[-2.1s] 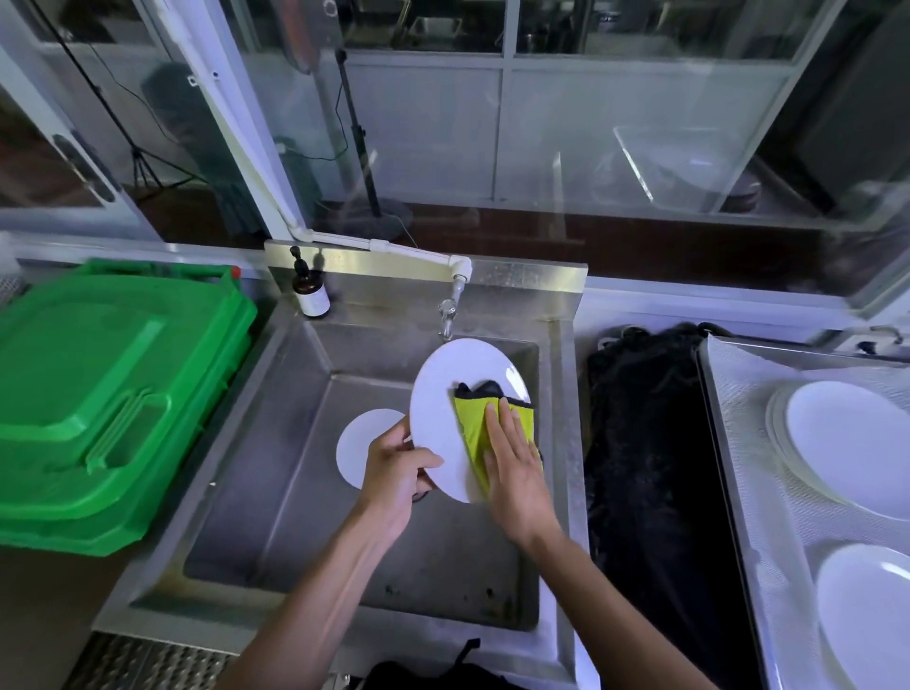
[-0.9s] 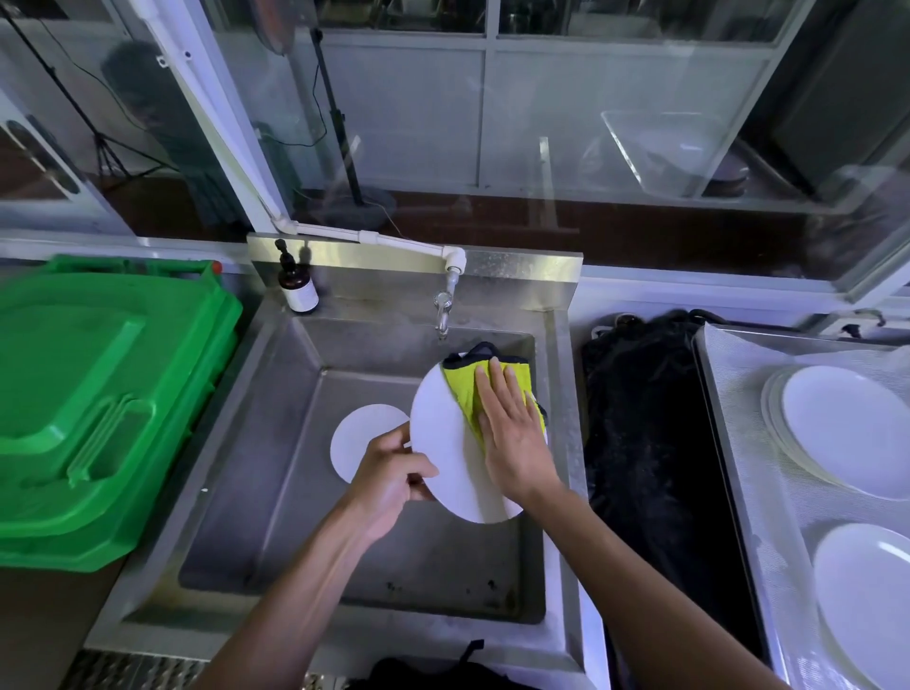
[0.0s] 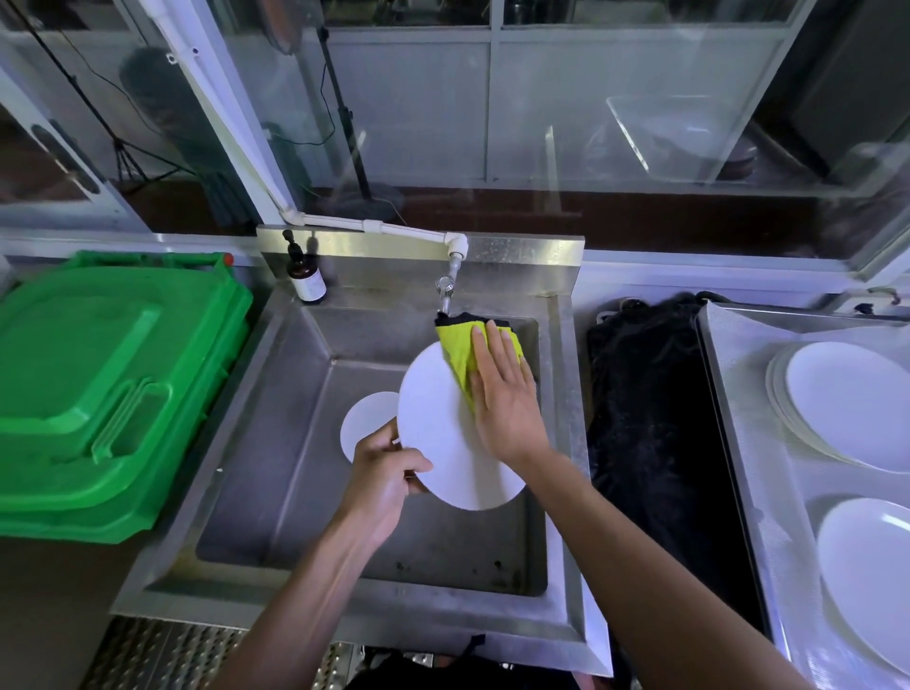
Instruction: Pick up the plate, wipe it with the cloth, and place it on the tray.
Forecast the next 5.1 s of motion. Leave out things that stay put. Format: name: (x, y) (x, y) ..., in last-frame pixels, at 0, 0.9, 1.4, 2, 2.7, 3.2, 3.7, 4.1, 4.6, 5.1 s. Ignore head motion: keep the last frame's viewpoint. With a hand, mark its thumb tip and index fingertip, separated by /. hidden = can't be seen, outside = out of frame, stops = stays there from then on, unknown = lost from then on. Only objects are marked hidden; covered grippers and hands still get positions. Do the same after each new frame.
white round plate: (464, 424) (454, 398) (446, 410) (446, 432) (459, 433) (467, 412) (460, 402) (439, 400) (451, 393) (450, 385)
yellow cloth with black trim: (476, 354) (472, 434) (501, 416) (511, 412) (515, 407) (522, 409) (502, 426) (489, 404) (476, 398) (467, 403)
left hand: (428, 467)/(435, 439) (425, 456)/(427, 416) (409, 468)/(416, 433) (388, 458)/(401, 438) (406, 435)/(435, 424) (417, 385)/(447, 430) (428, 398)/(430, 388) (429, 409)/(434, 384) (444, 410)/(445, 390) (442, 410)/(449, 380)
right hand: (479, 369)/(481, 328) (461, 463)/(480, 418) (493, 435)/(528, 400) (505, 422)/(532, 378) (516, 422)/(524, 385) (545, 425)/(537, 389) (525, 431)/(522, 395) (481, 419)/(509, 369) (480, 416)/(484, 385) (462, 428)/(476, 389)

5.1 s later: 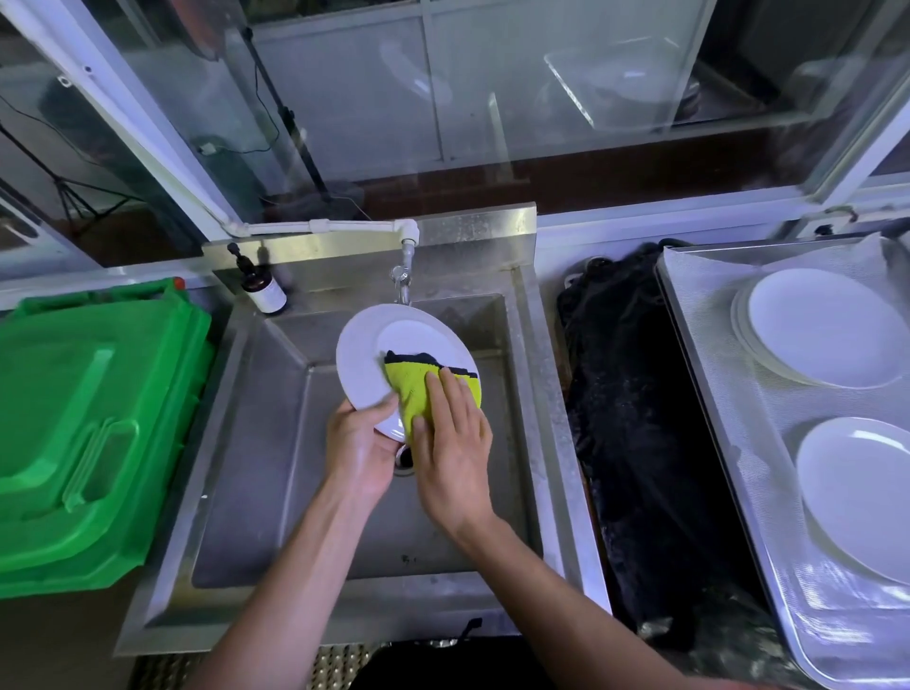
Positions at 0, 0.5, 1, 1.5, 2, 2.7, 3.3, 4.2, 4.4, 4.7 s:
white round plate: (407, 374) (399, 385) (425, 418) (429, 430) (424, 431) (397, 393) (325, 367) (292, 407) (297, 419) (292, 430)
yellow cloth with black trim: (427, 390) (454, 362) (440, 344) (385, 387) (418, 354) (424, 384) (354, 383) (347, 372) (336, 368) (302, 363)
left hand: (402, 401)/(403, 370) (389, 420)/(388, 387) (406, 453)/(412, 419) (411, 455)/(417, 427) (409, 458)/(413, 425) (391, 424)/(394, 404) (306, 398)/(328, 380) (253, 432)/(274, 411) (251, 443)/(285, 417) (263, 445)/(290, 424)
right hand: (425, 415)/(435, 375) (464, 379)/(474, 344) (459, 360)/(458, 323) (399, 412)/(383, 373) (436, 367)/(433, 331) (420, 408)/(436, 369) (343, 400)/(371, 365) (348, 380)/(367, 344) (340, 375)/(356, 338) (313, 377)/(319, 337)

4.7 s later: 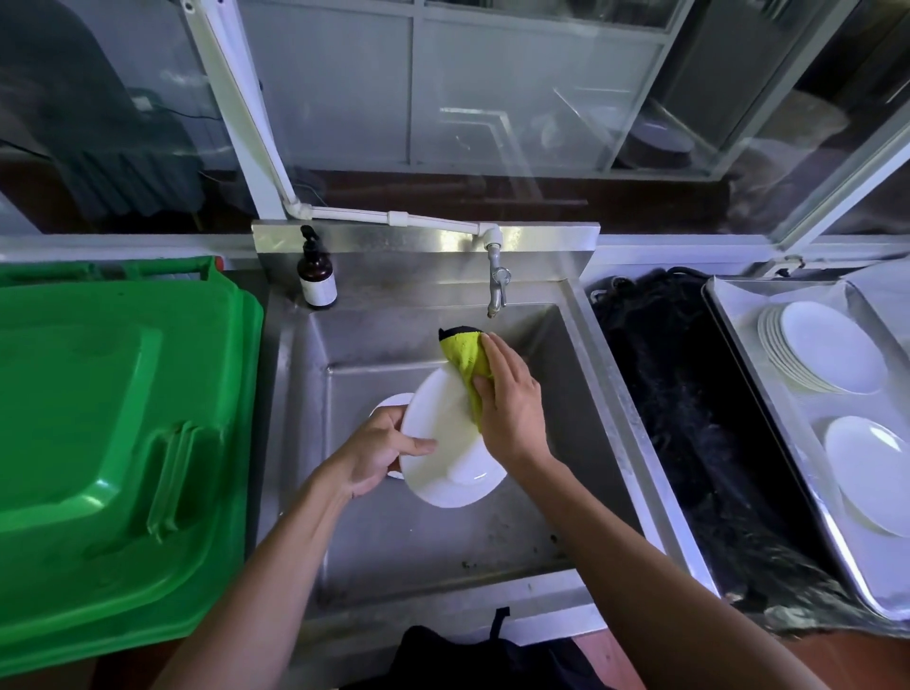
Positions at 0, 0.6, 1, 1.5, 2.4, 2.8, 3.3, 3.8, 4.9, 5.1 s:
white round plate: (455, 432) (487, 405) (602, 385) (819, 421) (876, 473) (868, 474) stops
yellow cloth with black trim: (468, 363) (539, 383) (704, 404) outside outside outside outside (716, 395) (421, 419) (421, 419)
left hand: (438, 450)/(444, 427) (466, 423)/(506, 401) (582, 410)/(634, 396) (806, 431)/(856, 434) (855, 493)/(908, 499) (833, 496)/(887, 498) (850, 487)/(840, 484) (641, 432)/(644, 416) (376, 451)/(367, 431) (374, 449)/(356, 430)
right hand: (484, 377)/(487, 337) (555, 397)/(559, 363) (714, 421)/(723, 390) outside outside outside outside (727, 411)/(727, 379) (437, 425)/(427, 409) (437, 423)/(425, 412)

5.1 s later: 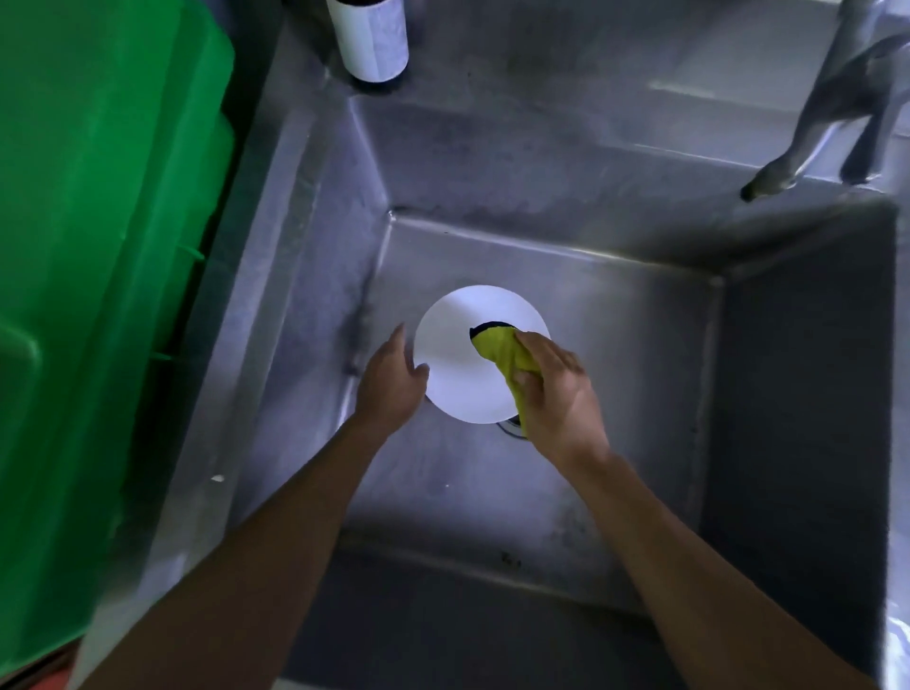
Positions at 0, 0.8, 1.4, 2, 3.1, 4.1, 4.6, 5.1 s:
yellow cloth with black trim: (505, 356) (521, 371) (547, 396) (587, 429) (580, 326) (612, 467) (642, 498) (694, 331)
white round plate: (482, 354) (486, 357) (494, 370) (569, 426) (626, 553) (648, 417) (573, 385) (553, 458)
left hand: (422, 367)/(403, 326) (437, 378)/(428, 355) (462, 394)/(439, 371) (539, 453)/(531, 403) outside/(531, 509) (568, 547)/(581, 447) (479, 604)/(490, 436) (395, 666)/(461, 479)
right hand: (530, 375)/(516, 344) (541, 392)/(524, 360) (570, 421)/(554, 381) (607, 458)/(604, 393) (585, 453)/(589, 278) (574, 563)/(632, 423) (610, 596)/(667, 452) (674, 423)/(718, 266)

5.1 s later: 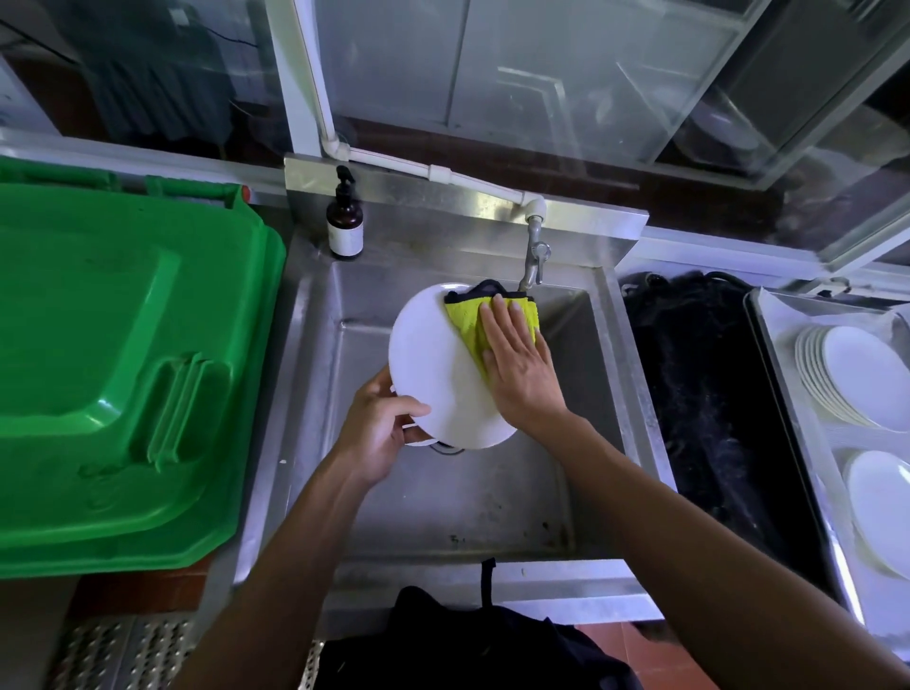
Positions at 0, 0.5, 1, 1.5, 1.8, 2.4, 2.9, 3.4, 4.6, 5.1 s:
yellow cloth with black trim: (488, 320) (426, 348) (426, 318) (489, 320) (493, 358) (476, 381) (502, 360) (516, 355) (536, 365) (526, 395)
white round plate: (459, 366) (468, 374) (482, 388) (466, 385) (464, 371) (459, 358) (452, 350) (453, 373) (487, 376) (486, 378)
left hand: (425, 413)/(433, 369) (427, 411)/(436, 384) (432, 420)/(444, 386) (429, 424)/(436, 381) (437, 411)/(435, 377) (439, 404)/(435, 366) (419, 408)/(425, 369) (405, 408)/(421, 378) (428, 377)/(452, 411) (454, 373)/(465, 373)
right hand: (489, 346)/(489, 303) (423, 395)/(424, 342) (443, 353)/(425, 307) (494, 343)/(500, 301) (487, 383)/(498, 338) (464, 407)/(481, 365) (494, 374)/(531, 341) (506, 363)/(534, 324) (550, 389)/(553, 347) (553, 407)/(545, 369)

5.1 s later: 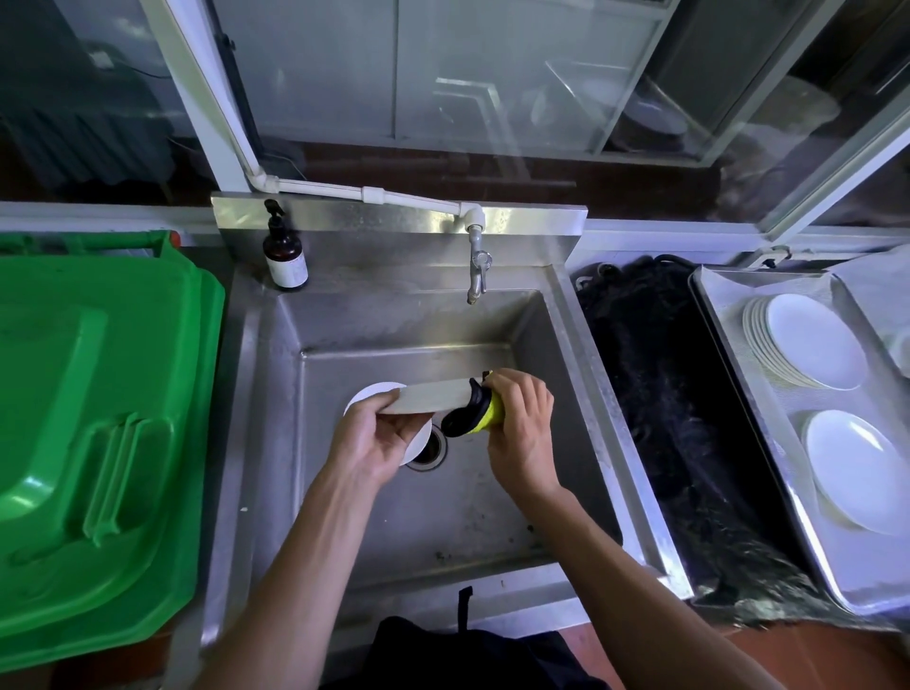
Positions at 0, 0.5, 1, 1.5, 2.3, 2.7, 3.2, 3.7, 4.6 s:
yellow cloth with black trim: (475, 410) (476, 415) (435, 389) (417, 394) (511, 358) (514, 344) (532, 401) (560, 359) (556, 380)
white round plate: (434, 398) (396, 395) (402, 391) (399, 383) (469, 400) (530, 428) (579, 443) (598, 442) (547, 383)
left hand: (402, 397)/(414, 395) (383, 408)/(379, 389) (400, 411)/(391, 385) (395, 410)/(399, 381) (450, 440)/(457, 406) (518, 460)/(512, 427) (556, 475)/(567, 449) (597, 472)/(580, 433) (548, 410)/(547, 386)
right hand: (503, 418)/(490, 381) (477, 427)/(480, 384) (449, 408)/(454, 372) (420, 426)/(422, 386) (524, 372)/(521, 339) (539, 364)/(529, 326) (552, 436)/(525, 394) (586, 376)/(571, 338) (559, 409)/(556, 370)

